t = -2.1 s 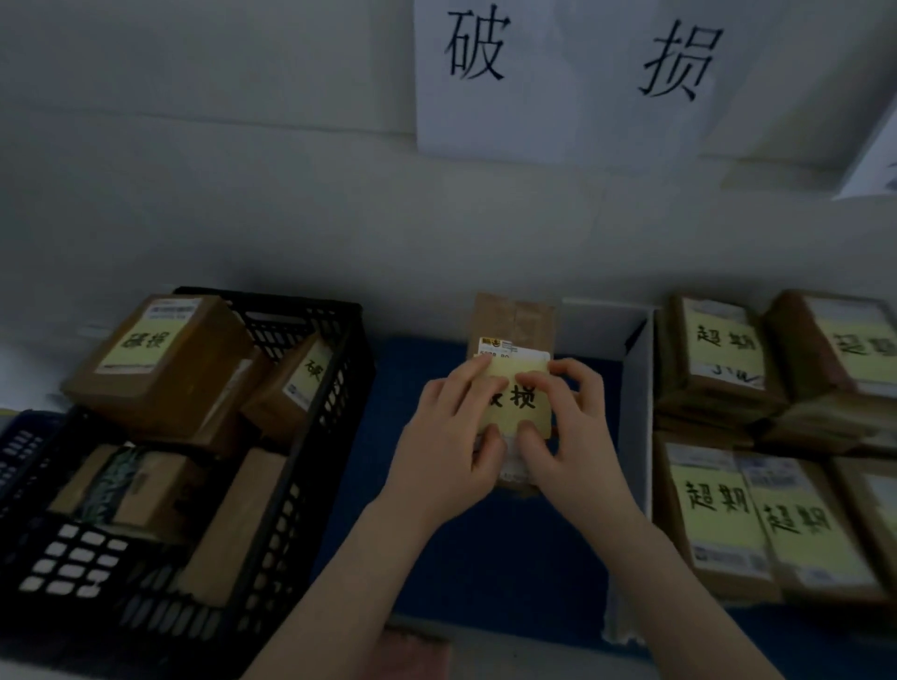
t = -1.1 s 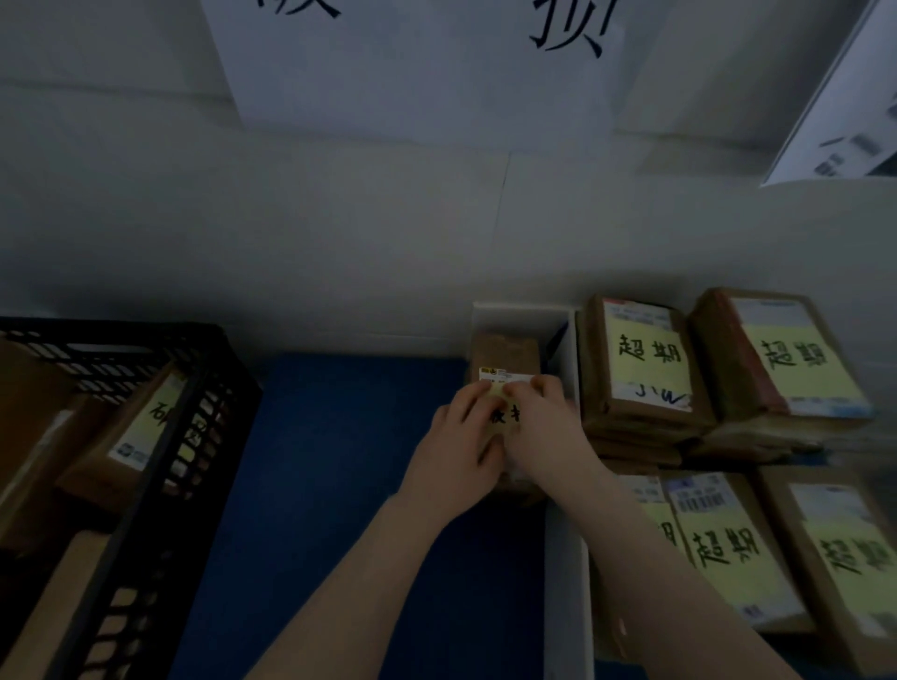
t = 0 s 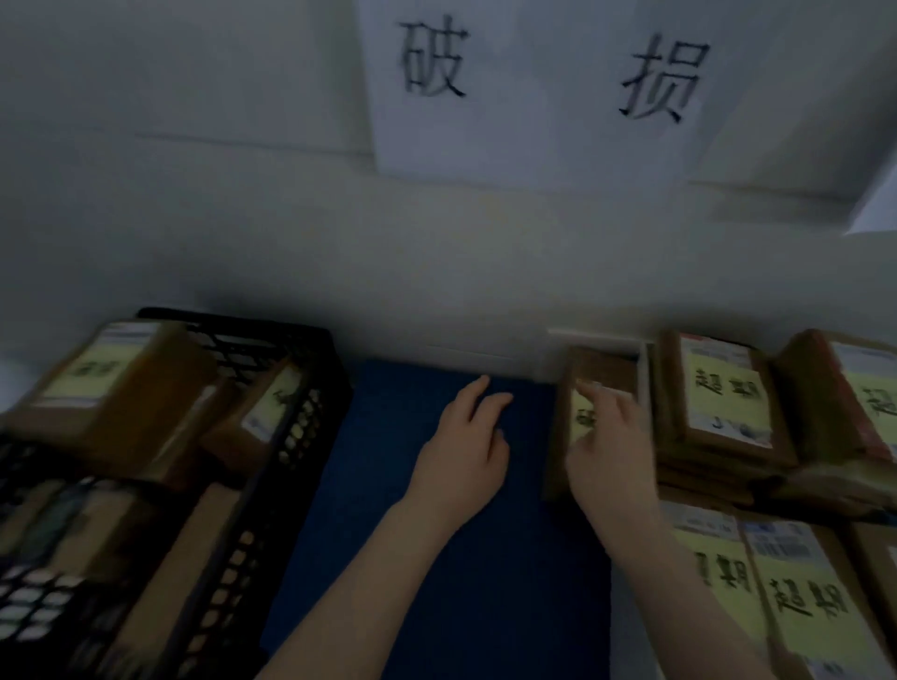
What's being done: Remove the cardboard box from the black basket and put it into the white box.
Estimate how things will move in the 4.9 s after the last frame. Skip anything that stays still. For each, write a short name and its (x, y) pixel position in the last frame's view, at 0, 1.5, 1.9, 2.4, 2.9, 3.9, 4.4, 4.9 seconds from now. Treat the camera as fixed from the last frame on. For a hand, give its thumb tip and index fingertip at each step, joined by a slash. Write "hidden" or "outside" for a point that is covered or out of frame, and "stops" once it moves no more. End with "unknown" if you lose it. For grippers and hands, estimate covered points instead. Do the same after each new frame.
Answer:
large cardboard box with barcode label and yellow note: (112, 393) (146, 387) (162, 363) (322, 403) (484, 455) (515, 420) (527, 408) (542, 407)
left hand: (503, 427)/(509, 387) (72, 400)/(102, 361) (62, 388)/(93, 342) (238, 452)/(264, 392) (459, 490)/(470, 441) (500, 430)/(502, 397) (512, 412)/(516, 384) (286, 462)/(291, 416)
right hand: (581, 440)/(576, 385) (112, 395)/(122, 364) (116, 383)/(116, 343) (285, 449)/(278, 395) (497, 480)/(487, 439) (539, 441)/(535, 390) (574, 477)/(561, 419) (410, 452)/(397, 411)

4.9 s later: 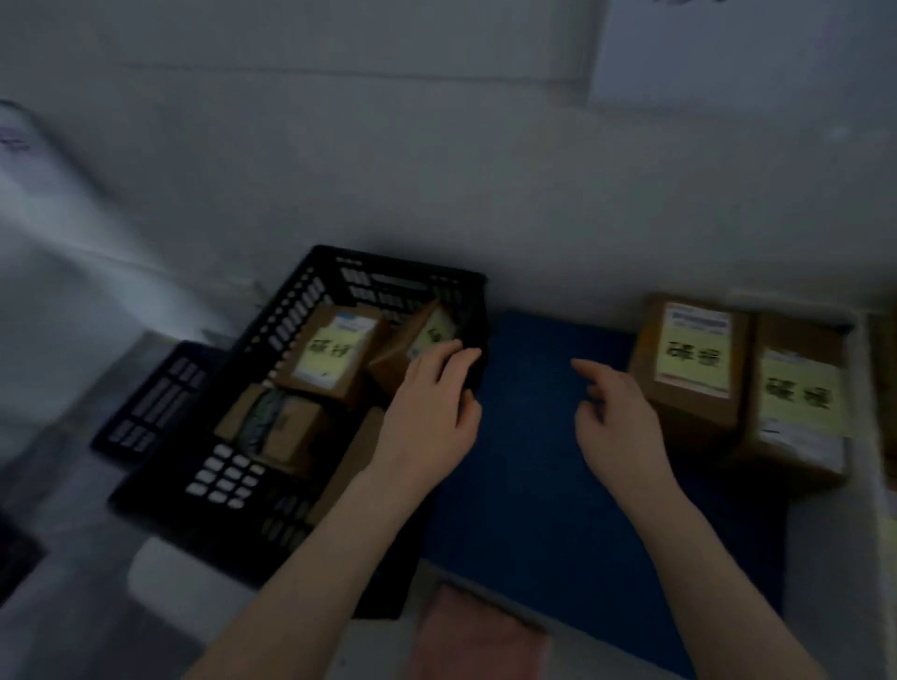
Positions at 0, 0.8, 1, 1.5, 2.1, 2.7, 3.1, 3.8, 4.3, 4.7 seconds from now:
square cardboard box with blue-white label and yellow note: (332, 352) (345, 348) (344, 346) (322, 313) (517, 325) (550, 371) (563, 354) (585, 340) stops
cardboard box with yellow-logo label and yellow note: (413, 344) (413, 344) (413, 344) (413, 344) (413, 344) (413, 344) (413, 344) (413, 344) (413, 344) (428, 355)
left hand: (470, 390)/(474, 349) (320, 361)/(327, 332) (322, 360)/(331, 327) (289, 334)/(304, 301) (492, 365)/(503, 314) (544, 397)/(545, 352) (552, 374)/(556, 332) (571, 351)/(580, 315) (427, 336)/(437, 305) (421, 353)/(430, 335)
right hand: (585, 398)/(573, 355) (343, 363)/(353, 336) (337, 363)/(350, 334) (321, 340)/(331, 305) (519, 367)/(544, 318) (564, 398)/(576, 360) (583, 388)/(598, 355) (610, 414)/(615, 377) (529, 370)/(528, 335) (436, 353)/(432, 324)

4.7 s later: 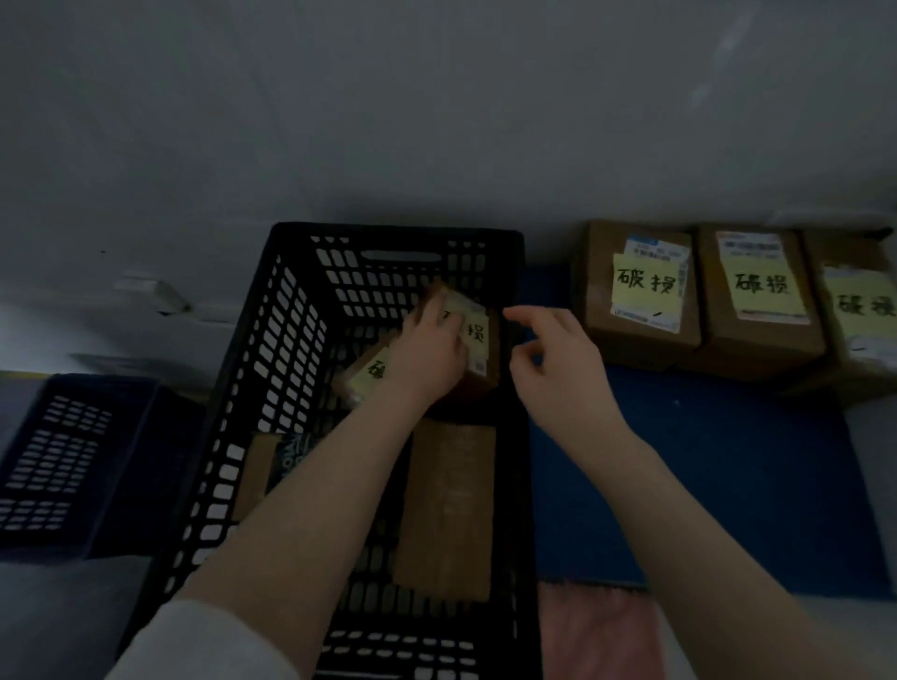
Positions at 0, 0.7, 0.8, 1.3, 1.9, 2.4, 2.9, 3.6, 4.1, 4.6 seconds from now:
cardboard box with yellow-logo label and yellow note: (460, 341) (447, 340) (440, 341) (418, 319) (782, 431) (780, 469) (781, 448) (808, 435) (817, 439) (817, 439)
cardboard box with black-green tape and yellow note: (273, 470) (273, 470) (273, 470) (273, 470) (273, 470) (273, 470) (273, 470) (273, 470) (273, 470) (306, 490)
left hand: (456, 341)/(455, 316) (416, 351)/(426, 315) (414, 353)/(420, 315) (396, 357)/(395, 285) outside/(860, 412) outside/(862, 463) (887, 514)/(860, 447) outside/(890, 434) (664, 569)/(655, 489) (236, 529)/(251, 467)
right hand: (520, 345)/(504, 308) (448, 361)/(457, 324) (441, 361)/(452, 323) (429, 351)/(437, 286) outside (885, 520)/(875, 460) (886, 496)/(872, 442) outside (806, 481)/(789, 434) (418, 480)/(386, 441)

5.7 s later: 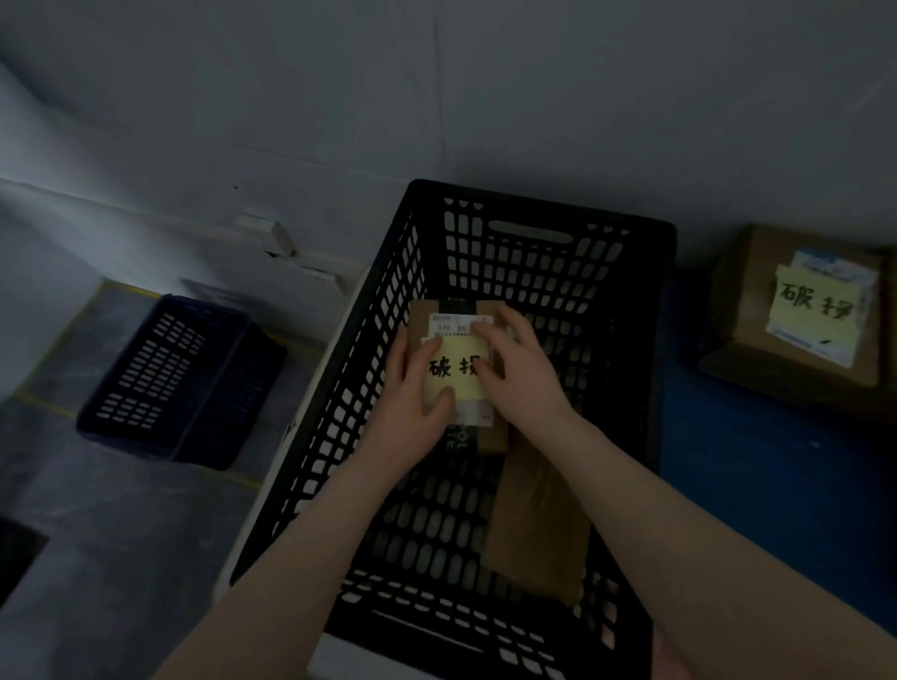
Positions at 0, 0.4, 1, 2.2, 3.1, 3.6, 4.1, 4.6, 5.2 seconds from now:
cardboard box with black-green tape and yellow note: (458, 372) (472, 368) (521, 314) (848, 516) outside stops
small cardboard box with yellow note: (486, 357) (486, 357) (486, 357) (486, 357) (486, 357) (495, 353) (488, 363) (480, 358) (518, 306)
left hand: (449, 385)/(444, 336) (458, 373)/(454, 321) (522, 343)/(518, 251) outside outside (469, 381)/(469, 334) (474, 380)/(474, 347) (465, 369)/(470, 330) (503, 325)/(514, 271)
right hand: (478, 356)/(475, 320) (477, 382)/(482, 327) (556, 351)/(554, 272) outside outside (584, 397)/(563, 350) (512, 377)/(507, 344) (490, 374)/(489, 330) (534, 327)/(529, 282)

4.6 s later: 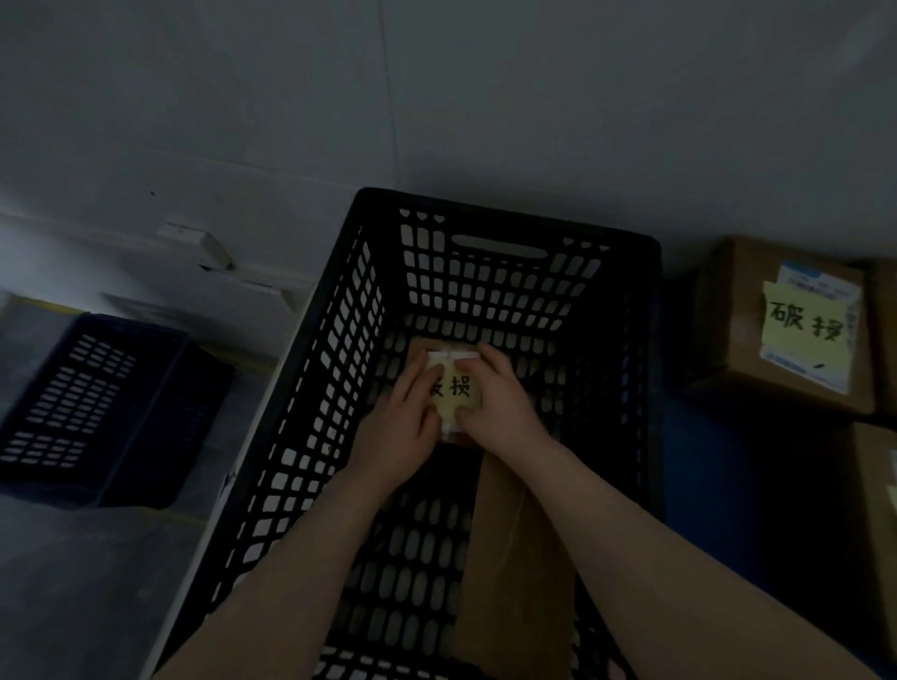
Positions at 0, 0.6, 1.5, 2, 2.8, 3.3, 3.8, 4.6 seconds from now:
small cardboard box with yellow note: (448, 388) (491, 344) (893, 502) (777, 505) (789, 474) stops
cardboard box with handwritten number and yellow note: (516, 568) (516, 568) (516, 568) (516, 568) (516, 568) (532, 574) (452, 537) (450, 494)
left hand: (432, 405)/(435, 359) (478, 375)/(488, 305) outside (770, 528)/(764, 462) (780, 499)/(786, 429) (539, 601)/(525, 519) (422, 516)/(413, 474) (424, 496)/(420, 431)
right hand: (461, 409)/(457, 357) (515, 373)/(506, 317) outside (851, 553)/(802, 496) (890, 585)/(849, 544) (729, 512)/(702, 468) (667, 503)/(627, 463) (475, 534)/(460, 466)

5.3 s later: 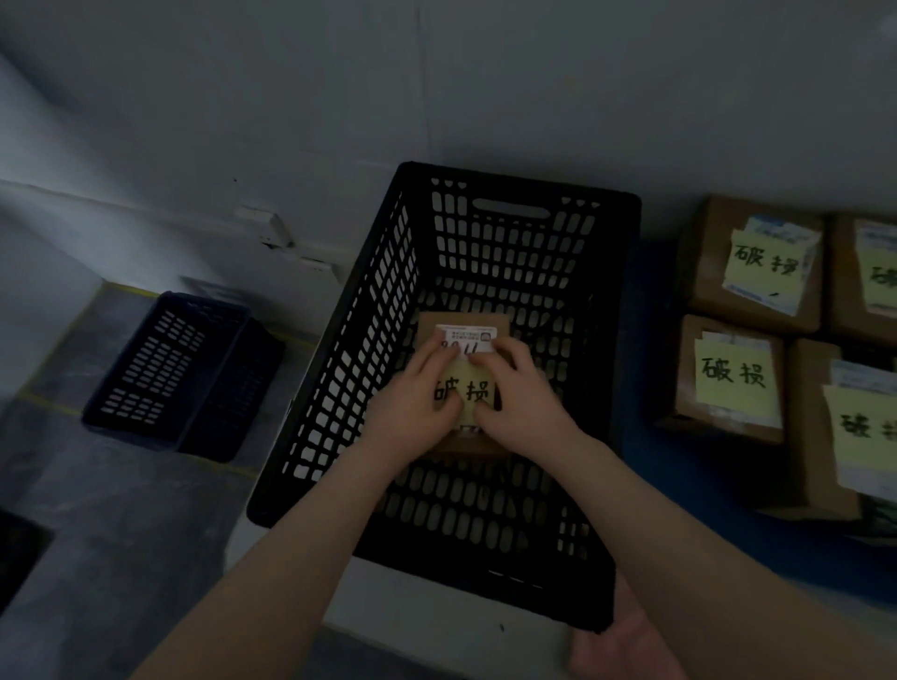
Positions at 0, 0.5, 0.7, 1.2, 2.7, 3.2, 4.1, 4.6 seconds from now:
cardboard box with handwritten number and yellow note: (464, 383) (520, 314) (629, 307) outside outside outside outside outside
left hand: (457, 390)/(455, 338) (505, 345)/(513, 246) (613, 345)/(620, 235) outside outside outside (879, 471)/(876, 408) (701, 622)/(723, 555)
right hand: (473, 403)/(469, 352) (539, 351)/(540, 268) (646, 351)/(654, 260) outside outside outside outside outside

